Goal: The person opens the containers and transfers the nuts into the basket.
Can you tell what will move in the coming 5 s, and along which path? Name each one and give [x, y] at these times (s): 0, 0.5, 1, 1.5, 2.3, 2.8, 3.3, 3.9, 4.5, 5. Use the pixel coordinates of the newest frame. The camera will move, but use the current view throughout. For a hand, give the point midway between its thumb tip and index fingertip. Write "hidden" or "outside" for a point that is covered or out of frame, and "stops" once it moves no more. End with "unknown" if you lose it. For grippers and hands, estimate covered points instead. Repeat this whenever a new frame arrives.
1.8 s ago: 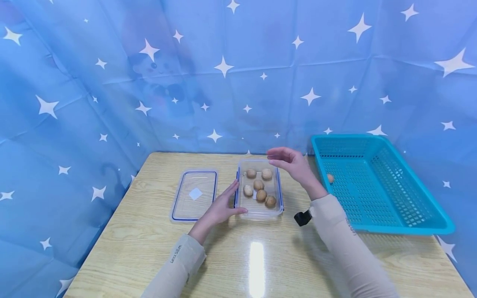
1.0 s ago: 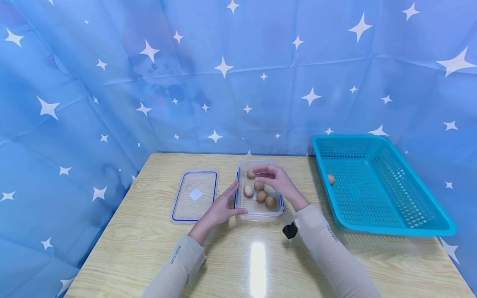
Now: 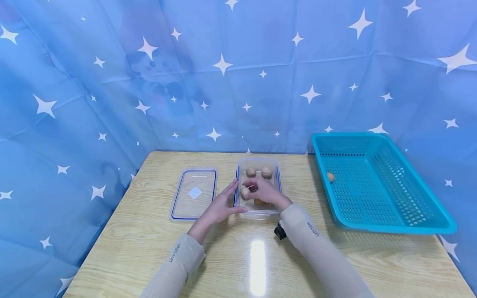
pale walnut: [245, 193] [244, 196] [244, 195] [244, 193] [255, 167] [282, 144] [311, 138] [330, 149] [330, 166] [328, 170]
right hand: [249, 189] [248, 195] [249, 197] [248, 194] [260, 167] [287, 145] [316, 137] [335, 148] [336, 165] [333, 169]

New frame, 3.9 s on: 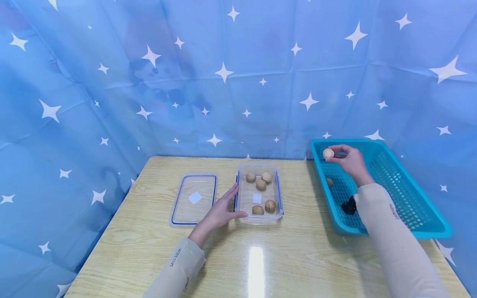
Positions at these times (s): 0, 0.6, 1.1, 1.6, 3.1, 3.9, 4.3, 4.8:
pale walnut: [328, 154] [329, 171] [327, 175] stops
right hand: [333, 153] [334, 170] [332, 174] [331, 175] [317, 151] [296, 165] [287, 174] [278, 187]

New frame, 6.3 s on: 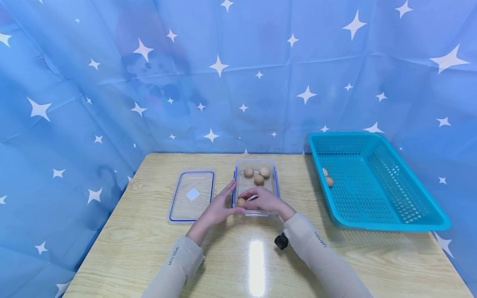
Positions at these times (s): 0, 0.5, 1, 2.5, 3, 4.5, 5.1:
brown walnut: [241, 202] [241, 198] [244, 191] [308, 131] [335, 138] [336, 178] [336, 178]
right hand: [246, 201] [247, 197] [249, 189] [315, 128] [343, 135] unknown

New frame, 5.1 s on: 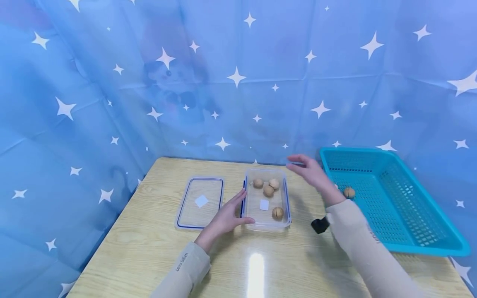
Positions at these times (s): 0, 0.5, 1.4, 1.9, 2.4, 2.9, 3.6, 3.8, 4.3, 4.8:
tan walnut: [258, 183] [258, 183] [253, 183] [253, 186] [252, 190] [252, 189] [253, 184] [253, 183] [253, 181] [259, 168]
right hand: [294, 161] [267, 173] [260, 184] [261, 187] [257, 190] [257, 190] [256, 183] [257, 182] [257, 180] [263, 167]

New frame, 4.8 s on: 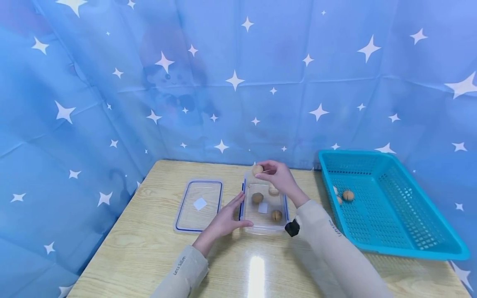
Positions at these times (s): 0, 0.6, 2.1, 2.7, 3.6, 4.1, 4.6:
tan walnut: [257, 171] [290, 154] [348, 178] [345, 187] [343, 194] stops
right hand: [262, 170] [294, 151] [355, 177] [352, 185] [350, 192] [355, 179] [347, 160]

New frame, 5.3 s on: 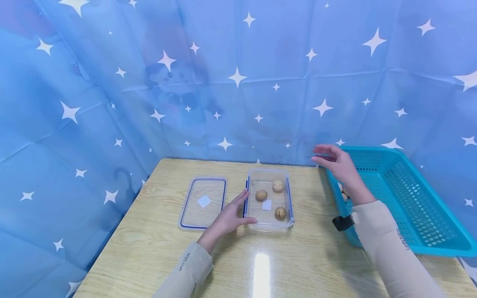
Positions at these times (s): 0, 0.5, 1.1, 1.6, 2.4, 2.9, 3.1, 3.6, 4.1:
brown walnut: [261, 195] [261, 195] [261, 195] [255, 194] [254, 195] [255, 193] [257, 190] [268, 179] [305, 152]
right hand: [320, 151] [302, 163] [278, 182] [261, 196] [260, 194] [261, 192] [263, 189] [274, 176] [312, 151]

